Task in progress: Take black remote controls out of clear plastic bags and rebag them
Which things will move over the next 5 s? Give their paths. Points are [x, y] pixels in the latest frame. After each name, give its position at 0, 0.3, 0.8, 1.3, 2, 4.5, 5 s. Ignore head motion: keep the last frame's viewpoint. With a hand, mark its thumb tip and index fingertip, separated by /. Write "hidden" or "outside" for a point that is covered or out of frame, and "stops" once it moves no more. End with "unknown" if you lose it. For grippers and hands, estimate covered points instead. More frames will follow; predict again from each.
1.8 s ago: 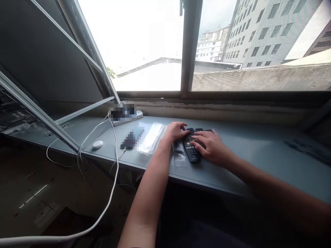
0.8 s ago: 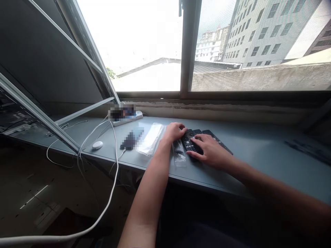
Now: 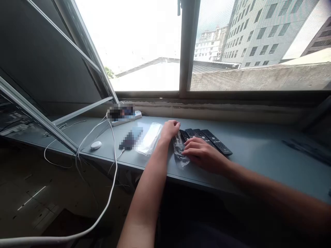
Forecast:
black remote control: [179, 146] [181, 145] [189, 130] [190, 132] [197, 139] stops
clear plastic bag: [180, 149] [183, 148] [190, 131] [191, 133] [200, 142] [197, 138] [195, 134]
left hand: [180, 123]/[181, 126] [178, 119]/[180, 123] [170, 108]/[177, 111] [179, 114]/[183, 115] [188, 117]/[192, 123] unknown
right hand: [185, 156]/[180, 158] [191, 150]/[185, 152] [197, 136]/[199, 133] [199, 132]/[196, 127] [192, 140]/[189, 140] [193, 139]/[192, 140] [195, 136]/[192, 138]

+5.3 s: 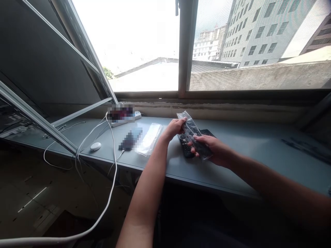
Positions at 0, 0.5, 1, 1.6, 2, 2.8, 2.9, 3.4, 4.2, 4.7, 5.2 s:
black remote control: [198, 139] [197, 139] [197, 136] [199, 139] [199, 139] [199, 139] [199, 139] [205, 133] [202, 135] [209, 132] [200, 142]
clear plastic bag: [194, 134] [194, 133] [190, 127] [191, 128] [189, 126] [184, 121] [185, 121] [168, 117] [176, 119] [171, 126] [171, 133]
left hand: [189, 116]/[185, 126] [190, 115]/[186, 127] [187, 112]/[185, 125] [189, 115]/[186, 127] [191, 116]/[184, 128] [189, 115]/[187, 126] [191, 117]/[187, 127] [170, 108]/[172, 117] [167, 113]/[167, 115] [155, 116]/[159, 114] [165, 112]/[165, 105]
right hand: [194, 138]/[191, 139] [194, 137]/[192, 138] [193, 137]/[191, 139] [193, 137]/[191, 138] [193, 137]/[191, 138] [193, 137]/[191, 138] [193, 137]/[191, 138] [197, 131]/[194, 131] [194, 133]/[191, 130] [199, 129]/[194, 131] [193, 139]/[186, 139]

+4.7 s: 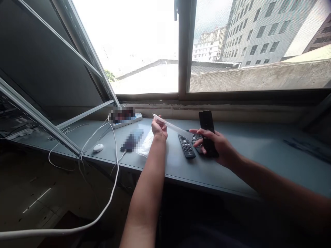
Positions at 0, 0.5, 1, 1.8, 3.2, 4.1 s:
black remote control: [208, 133] [200, 143] [198, 146] [200, 141] [204, 136] [200, 141]
clear plastic bag: [172, 127] [171, 134] [173, 134] [179, 134] [175, 129] [176, 127]
left hand: [156, 117]/[159, 116] [166, 113]/[165, 107] [169, 114]/[167, 113] [165, 109]/[174, 110] [172, 114]/[174, 113] [179, 116]/[178, 107]
right hand: [198, 130]/[194, 132] [193, 140]/[186, 140] [191, 144]/[184, 143] [192, 139]/[185, 141] [194, 132]/[193, 134] [190, 140]/[187, 142]

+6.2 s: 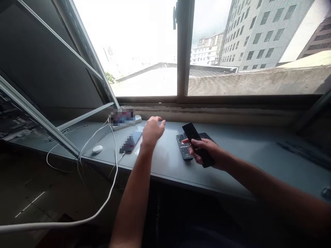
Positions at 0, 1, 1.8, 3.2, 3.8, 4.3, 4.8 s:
black remote control: [198, 144] [199, 136] [196, 135] [198, 140] [195, 137] stops
clear plastic bag: [157, 136] [150, 142] stops
left hand: [165, 121]/[163, 121] [184, 126]/[185, 128] [188, 131]/[187, 132] unknown
right hand: [192, 139]/[184, 142] [198, 132]/[192, 132] [199, 131]/[194, 132] [192, 142]/[193, 137] [194, 139]/[193, 139] [196, 133]/[190, 136] [197, 132]/[191, 135]

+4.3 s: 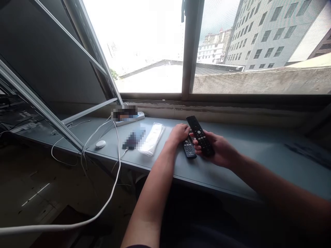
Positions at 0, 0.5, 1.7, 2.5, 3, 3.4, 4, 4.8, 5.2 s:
black remote control: [200, 136] [198, 134] [201, 141] [229, 142] [219, 143] [207, 133] stops
black remote control with grey buttons: [189, 147] [189, 147] [189, 147] [189, 147] [185, 141] [176, 136] stops
black remote control with grey buttons: hidden hidden hidden [201, 144] [194, 142] [187, 136] stops
black remote control with grey buttons: hidden hidden hidden [210, 143] [203, 142] [192, 139] stops
black remote control: hidden hidden hidden [220, 143] [212, 144] [203, 138] stops
left hand: [190, 128]/[190, 132] [189, 128]/[189, 133] [188, 127]/[188, 132] [197, 135]/[194, 132] [208, 151]/[200, 140] [190, 134]/[187, 133] [190, 136]/[189, 134] [189, 133]/[189, 134] [168, 131]/[159, 130]
right hand: [201, 131]/[194, 133] [201, 130]/[195, 133] [197, 142]/[197, 138] [221, 138]/[218, 130] [213, 162]/[204, 140] [189, 149]/[190, 134] stops

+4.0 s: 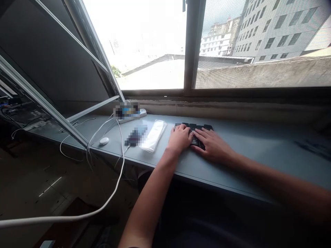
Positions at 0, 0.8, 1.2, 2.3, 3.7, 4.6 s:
clear plastic bag: [154, 136] [154, 136] [155, 136] [176, 110] [186, 121] [185, 121]
left hand: [192, 133]/[191, 131] [191, 129]/[191, 131] [170, 128]/[161, 127] [175, 104]/[157, 98] [185, 110]/[195, 114] [190, 117]/[194, 117]
right hand: [192, 147]/[192, 132] [192, 146]/[194, 132] [192, 145]/[194, 132] [197, 130]/[200, 114] [207, 129]/[201, 128] [196, 136]/[190, 124]

